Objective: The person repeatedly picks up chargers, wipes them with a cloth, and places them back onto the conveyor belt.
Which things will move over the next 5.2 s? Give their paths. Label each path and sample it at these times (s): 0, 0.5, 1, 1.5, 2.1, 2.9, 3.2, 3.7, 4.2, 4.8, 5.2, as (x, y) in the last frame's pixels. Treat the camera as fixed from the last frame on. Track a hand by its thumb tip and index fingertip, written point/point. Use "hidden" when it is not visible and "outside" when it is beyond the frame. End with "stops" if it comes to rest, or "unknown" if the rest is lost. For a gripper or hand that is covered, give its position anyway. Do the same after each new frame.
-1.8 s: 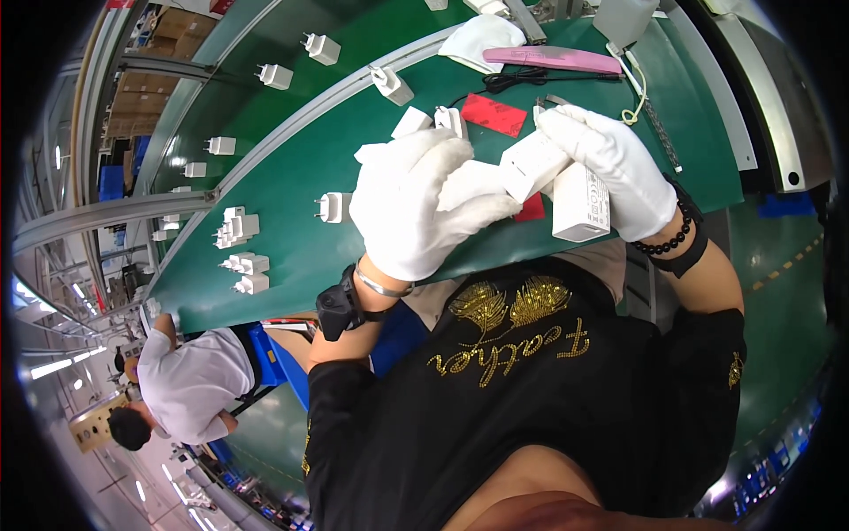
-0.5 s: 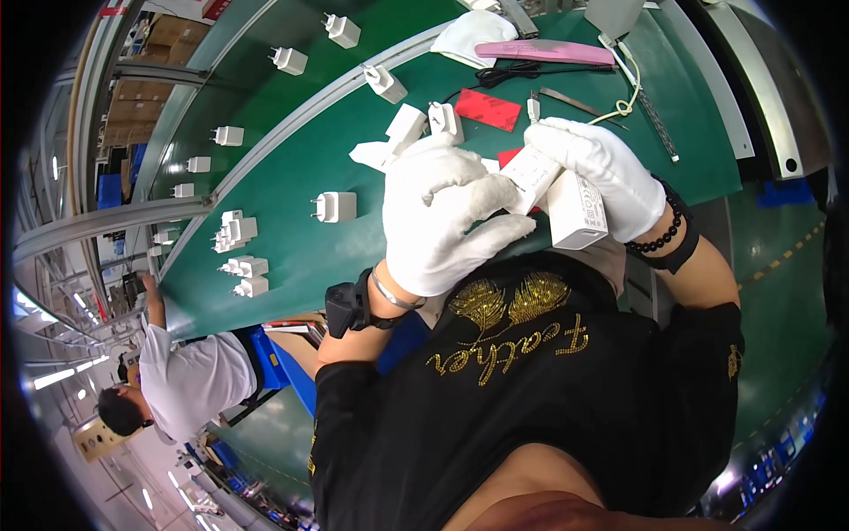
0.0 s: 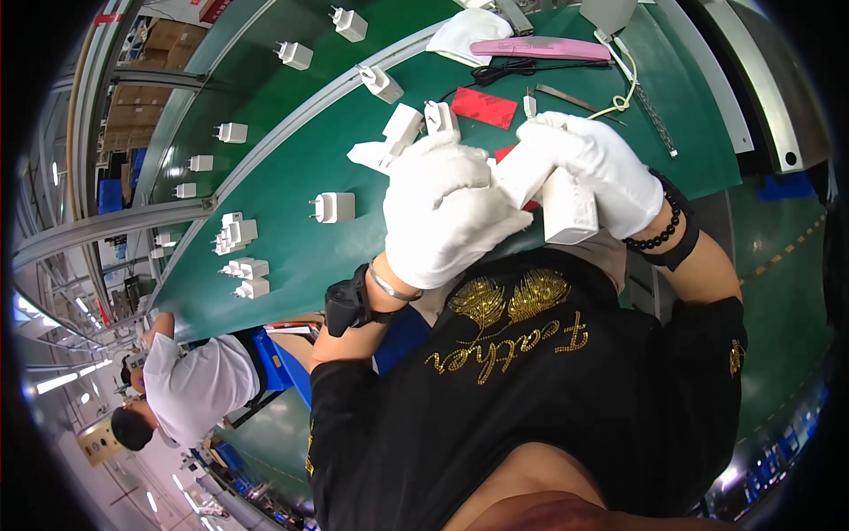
white USB charger: (523, 171) (560, 162) (591, 154) (576, 242) (569, 191) (585, 349) (565, 199) (649, 93) outside hidden hidden
white USB charger: (569, 207) (602, 201) (629, 196) (639, 278) (612, 230) (656, 356) (605, 234) (671, 146) hidden hidden hidden
white USB charger: (295, 54) (295, 54) (295, 54) (295, 54) (295, 54) (295, 54) (295, 54) (295, 54) (295, 54) outside (296, 88)
left hand: (520, 223)/(509, 199) (465, 210)/(446, 205) (514, 229)/(491, 207) (526, 250)/(501, 210) (559, 285)/(506, 163) (594, 307)/(556, 295) (566, 297)/(524, 173) (510, 271)/(454, 192) (326, 124)/(289, 77) (409, 7)/outside (330, 93)/(324, 76)
right hand: (534, 125)/(516, 139) (576, 183)/(588, 169) (620, 115)/(585, 124) (627, 173)/(562, 169) (622, 147)/(552, 145) (673, 282)/(632, 229) (589, 142)/(555, 154) (672, 63)/(667, 49) unknown

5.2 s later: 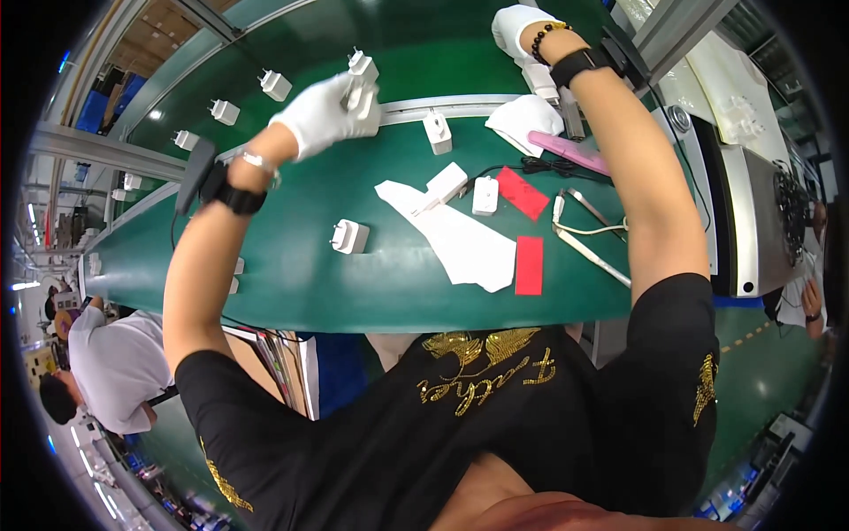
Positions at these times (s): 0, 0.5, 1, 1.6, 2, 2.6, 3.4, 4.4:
white USB charger: (361, 101) (353, 166) stops
white USB charger: (438, 133) (438, 133) (418, 109) (457, 265) (472, 292) (477, 274) (497, 253) (574, 186)
white USB charger: (540, 81) (540, 81) (507, 68) (501, 263) (504, 299) (503, 276) (522, 249) (596, 222)
white USB charger: (362, 66) (362, 66) (362, 66) hidden hidden hidden hidden (456, 35)
left hand: (377, 116)/(373, 94) (384, 155)/(381, 101) (424, 117)/(409, 96) (483, 278)/(472, 207) (491, 312)/(477, 238) (514, 310)/(503, 262) (529, 311)/(526, 281) (472, 66)/(474, 36)
right hand: (519, 43)/(519, 43) (495, 103)/(482, 99) (524, 85)/(525, 56) (521, 271)/(516, 236) (500, 315)/(520, 230) (518, 287)/(514, 231) (503, 292)/(485, 210) (588, 156)/(574, 175)

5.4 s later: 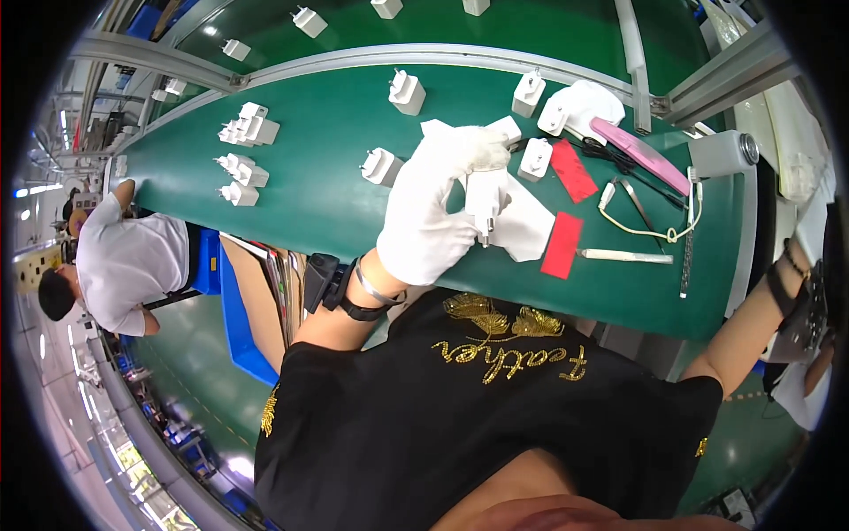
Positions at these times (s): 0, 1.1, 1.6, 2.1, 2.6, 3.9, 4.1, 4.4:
white USB charger: (486, 196) (496, 188) (504, 235) (491, 261) (516, 253) hidden hidden hidden
white USB charger: (476, 5) (548, 193) (541, 251) (526, 270) (555, 265) hidden hidden hidden
white USB charger: (309, 21) (309, 21) (309, 21) (309, 21) (309, 21) (309, 21) (309, 21) (397, 2)
left hand: (501, 212)/(502, 145) (487, 195)/(522, 168) (512, 260)/(524, 201) (499, 182)/(544, 232) (528, 295)/(509, 171) (372, 63)/(355, 20) (387, 36)/outside (406, 29)/(407, 7)

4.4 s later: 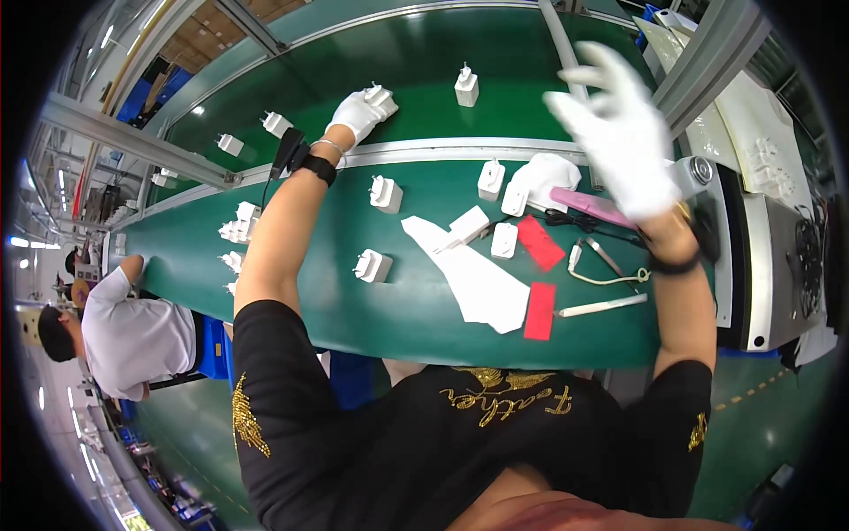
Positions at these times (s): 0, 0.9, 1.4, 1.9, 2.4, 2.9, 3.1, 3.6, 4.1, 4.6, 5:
white USB charger: (466, 88) (512, 309) (513, 335) (515, 333) (536, 344) (558, 339) (576, 350) (767, 192) hidden hidden hidden
white USB charger: (379, 101) (468, 310) (479, 347) (487, 329) (518, 319) (549, 312) (566, 318) (762, 183) hidden hidden hidden
white USB charger: (276, 125) (276, 125) (276, 125) (276, 125) (276, 125) (276, 125) (276, 125) (276, 125) (349, 100) (274, 144) (482, 326)
white USB charger: (515, 198) (515, 198) (515, 198) (515, 198) (515, 198) (515, 198) (515, 198) (515, 198) (515, 198) (578, 204) (550, 304)
left hand: (388, 118)/(387, 94) (475, 314)/(492, 265) (498, 344)/(502, 298) (509, 351)/(517, 317) (537, 374)/(518, 287) (552, 359)/(536, 290) (541, 356)/(532, 299) (337, 256)/(337, 241) (359, 112)/(333, 97) (320, 146)/(325, 133) (478, 319)/(496, 270)
right hand: (573, 101)/(597, 55) (512, 320)/(518, 266) (510, 347)/(546, 260) (530, 294)/(524, 245) (550, 296)/(538, 282) (570, 299)/(550, 269) (615, 292)/(592, 270) (759, 161)/(770, 163) (661, 193)/(680, 154) (563, 225)/(561, 186) (548, 312)/(553, 257)

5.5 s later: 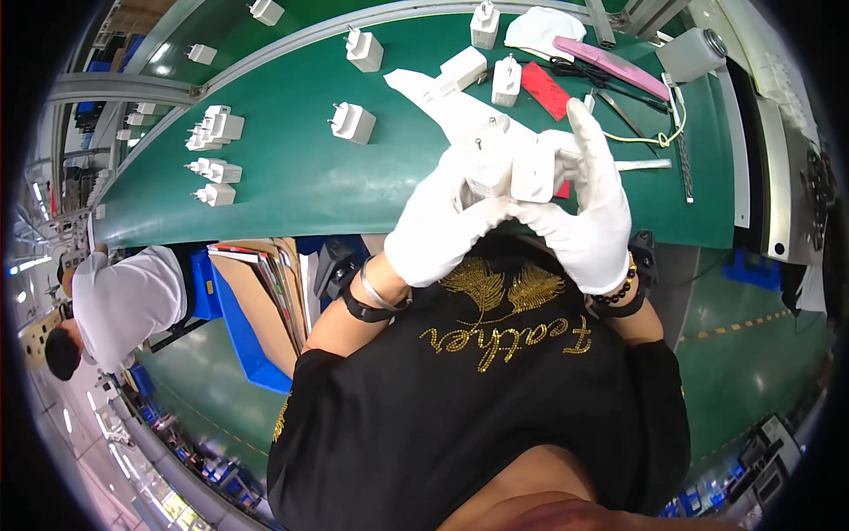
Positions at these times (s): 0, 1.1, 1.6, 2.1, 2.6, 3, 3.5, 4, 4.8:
white USB charger: (490, 166) (519, 173) (536, 160) (609, 143) (769, 80) hidden hidden hidden hidden
white USB charger: (533, 173) (555, 174) (564, 194) (641, 184) (778, 85) hidden hidden hidden hidden
white USB charger: (484, 27) (484, 27) (484, 27) (484, 27) (484, 27) (484, 27) (505, 6) (530, 150) (555, 185)
white USB charger: (463, 68) (463, 68) (463, 68) (463, 68) (463, 68) (461, 71) (413, 94) (481, 137) (514, 176)
left hand: (507, 204)/(506, 142) (538, 217)/(514, 132) (564, 218)/(525, 138) (524, 200)/(511, 135) (436, 132)/(418, 91) (451, 90)/(441, 69) (435, 113)/(397, 88) (502, 154)/(485, 122) (494, 197)/(512, 140)
right hand: (519, 204)/(568, 105) (520, 204)/(526, 124) (561, 153)/(542, 120) (682, 113)/(650, 93) (773, 73)/(780, 75) (693, 4)/outside (498, 28)/outside (513, 174)/(520, 108) (543, 179)/(526, 119)

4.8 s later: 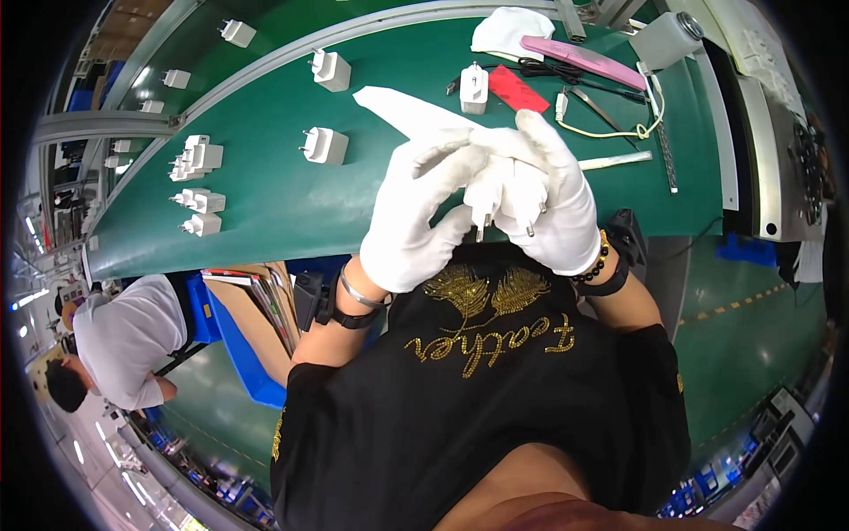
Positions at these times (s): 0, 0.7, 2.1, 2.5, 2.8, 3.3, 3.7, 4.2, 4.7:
white USB charger: (527, 192) (517, 165) (611, 130) (728, 41) (751, 53) hidden hidden hidden hidden
white USB charger: (486, 187) (488, 160) (593, 90) (721, 28) (744, 44) hidden hidden hidden hidden
white USB charger: (474, 89) (474, 89) (474, 89) (474, 89) (474, 89) (477, 89) (486, 156) (491, 186) (504, 177)
white USB charger: hidden hidden outside (282, 4) (349, 176) (432, 134) (453, 171) (456, 195) (473, 175)
left hand: (468, 209)/(479, 151) (530, 215)/(488, 135) outside (314, 9)/outside (378, 208)/(349, 141) (452, 166)/(429, 111) (467, 191)/(439, 125) (472, 207)/(467, 143) (503, 228)/(509, 159)
right hand: (514, 188)/(493, 127) (529, 149)/(496, 128) (625, 56)/(587, 55) (724, 26)/(730, 21) (746, 37)/(758, 43) (491, 116)/(484, 59) (503, 181)/(499, 86) (507, 194)/(528, 100) (470, 173)/(451, 99)

